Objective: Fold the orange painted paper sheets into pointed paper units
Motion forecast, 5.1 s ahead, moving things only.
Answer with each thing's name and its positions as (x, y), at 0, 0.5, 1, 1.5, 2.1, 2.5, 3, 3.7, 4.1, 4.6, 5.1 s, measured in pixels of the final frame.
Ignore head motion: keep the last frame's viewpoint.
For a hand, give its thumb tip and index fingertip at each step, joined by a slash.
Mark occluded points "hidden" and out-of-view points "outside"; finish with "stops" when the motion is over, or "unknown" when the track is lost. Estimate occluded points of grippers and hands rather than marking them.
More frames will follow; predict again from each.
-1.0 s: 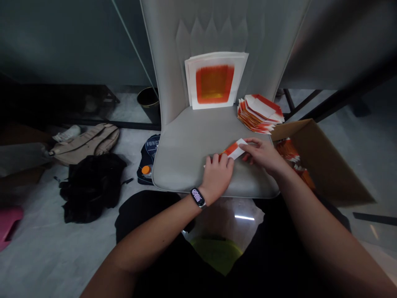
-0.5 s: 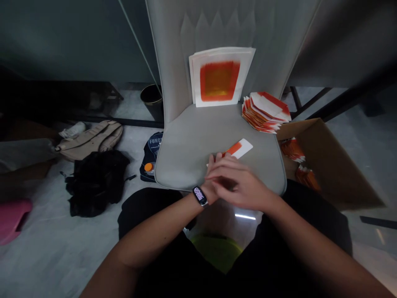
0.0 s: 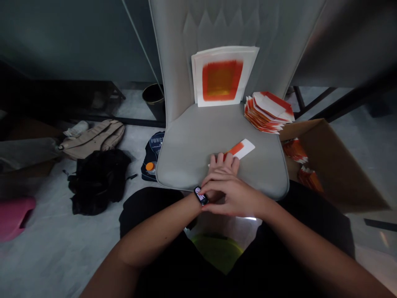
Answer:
orange and white folded paper sheet: (234, 153) (234, 153) (234, 153) (234, 153) (234, 153) (234, 153) (234, 152) (238, 149) (217, 137) (211, 149) (214, 158)
left hand: (227, 174)/(235, 163) (230, 170)/(235, 162) (230, 170)/(236, 162) (230, 171)/(235, 163) (230, 170)/(235, 162) (230, 169)/(234, 163) (231, 167)/(235, 162) (234, 161)/(232, 150) (224, 133)/(218, 132) (219, 145)/(215, 138) (223, 152)/(221, 150)
right hand: (202, 210)/(199, 196) (203, 210)/(206, 197) (203, 210)/(197, 192) (203, 209)/(200, 193) (203, 209)/(199, 194) (203, 209)/(202, 195) (203, 209)/(201, 195) (251, 138)/(255, 141) (236, 135)/(238, 135) (224, 137)/(224, 140) (217, 146)/(214, 142)

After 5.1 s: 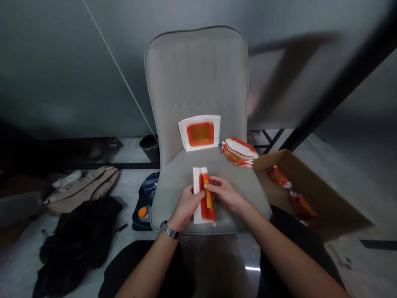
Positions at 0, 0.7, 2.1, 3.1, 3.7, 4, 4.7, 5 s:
orange and white folded paper sheet: (203, 195) (208, 202) (214, 197) stops
left hand: (210, 190)/(209, 188) (209, 193)/(209, 191) (202, 198)/(210, 189) (200, 199)/(207, 190) (199, 201)/(204, 190) (199, 200)/(200, 187) (200, 203)/(205, 191) (203, 203)/(204, 189)
right hand: (204, 185)/(203, 182) (205, 187)/(204, 184) (225, 197)/(216, 193) (211, 213)/(209, 193) (217, 214)/(217, 193) (224, 212)/(223, 195) (217, 216)/(216, 193) (223, 210)/(218, 197)

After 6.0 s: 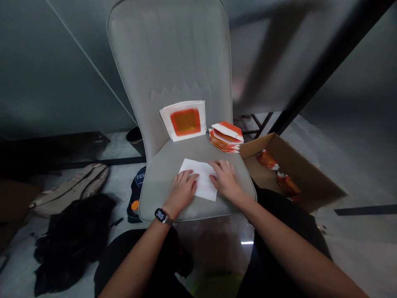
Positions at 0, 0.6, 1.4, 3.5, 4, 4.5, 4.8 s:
orange and white folded paper sheet: (200, 178) (200, 176) (200, 176) (201, 174) (199, 173) (195, 171) (199, 172)
left hand: (196, 183)/(200, 176) (195, 193)/(197, 178) (194, 195)/(196, 180) (201, 183)/(201, 173) (202, 182)/(204, 178) (207, 189)/(208, 180) (207, 182)/(206, 177)
right hand: (212, 175)/(208, 164) (209, 194)/(203, 185) (210, 196)/(210, 197) unknown

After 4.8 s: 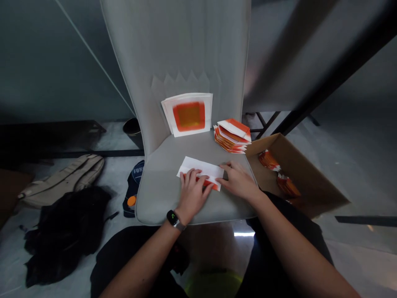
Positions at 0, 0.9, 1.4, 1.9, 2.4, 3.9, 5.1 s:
left hand: (210, 184)/(209, 178) (213, 184)/(209, 177) (211, 180)/(213, 174) (211, 180)/(214, 172) (211, 185)/(212, 175) stops
right hand: (218, 178)/(219, 169) (219, 173)/(219, 167) (219, 176)/(215, 174) (218, 183)/(212, 174) (214, 191)/(211, 171) (222, 189)/(216, 175) (216, 168)/(216, 164)

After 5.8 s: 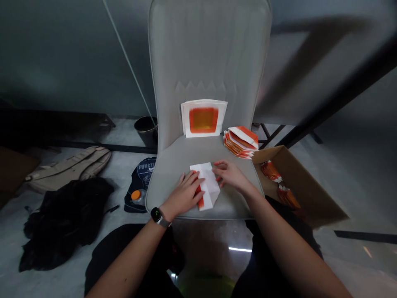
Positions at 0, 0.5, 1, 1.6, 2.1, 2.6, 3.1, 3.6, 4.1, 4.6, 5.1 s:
left hand: (202, 192)/(204, 179) (199, 184)/(204, 179) (198, 184)/(202, 175) (202, 182)/(204, 172) (202, 183)/(204, 171) (202, 183)/(204, 171) (202, 184)/(205, 174) (200, 185)/(205, 174) (200, 185)/(204, 176) stops
right hand: (212, 170)/(213, 166) (208, 171)/(209, 166) (209, 167)/(209, 168) (207, 176)/(202, 173) (209, 178)/(201, 171) (210, 178)/(201, 170) (211, 179)/(202, 172) (212, 180)/(203, 173) (210, 180)/(201, 171) (209, 177)/(201, 169) (213, 180)/(209, 174)

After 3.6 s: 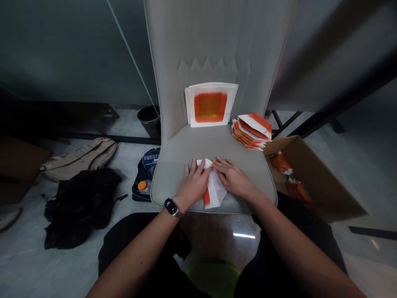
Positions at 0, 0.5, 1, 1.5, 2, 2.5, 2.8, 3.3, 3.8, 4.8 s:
orange and white folded paper sheet: (213, 185) (212, 185) (213, 184) (213, 184) (211, 183) (217, 186) (215, 184) (214, 182) (214, 172) (213, 175)
left hand: (206, 178)/(212, 166) (206, 178)/(211, 168) (207, 177)/(210, 169) (207, 178)/(210, 170) (201, 168)/(195, 160) (200, 166)/(198, 157) (206, 160)/(202, 150) (217, 161)/(216, 158) (220, 172)/(223, 168) (216, 168)/(225, 157)
right hand: (220, 173)/(209, 165) (217, 173)/(208, 164) (216, 170)/(208, 161) (221, 173)/(216, 166) (213, 165)/(213, 165) (215, 170)/(211, 162) (216, 158)/(213, 159) (222, 160)/(223, 160) (227, 160)/(228, 162) (229, 163)/(225, 163)

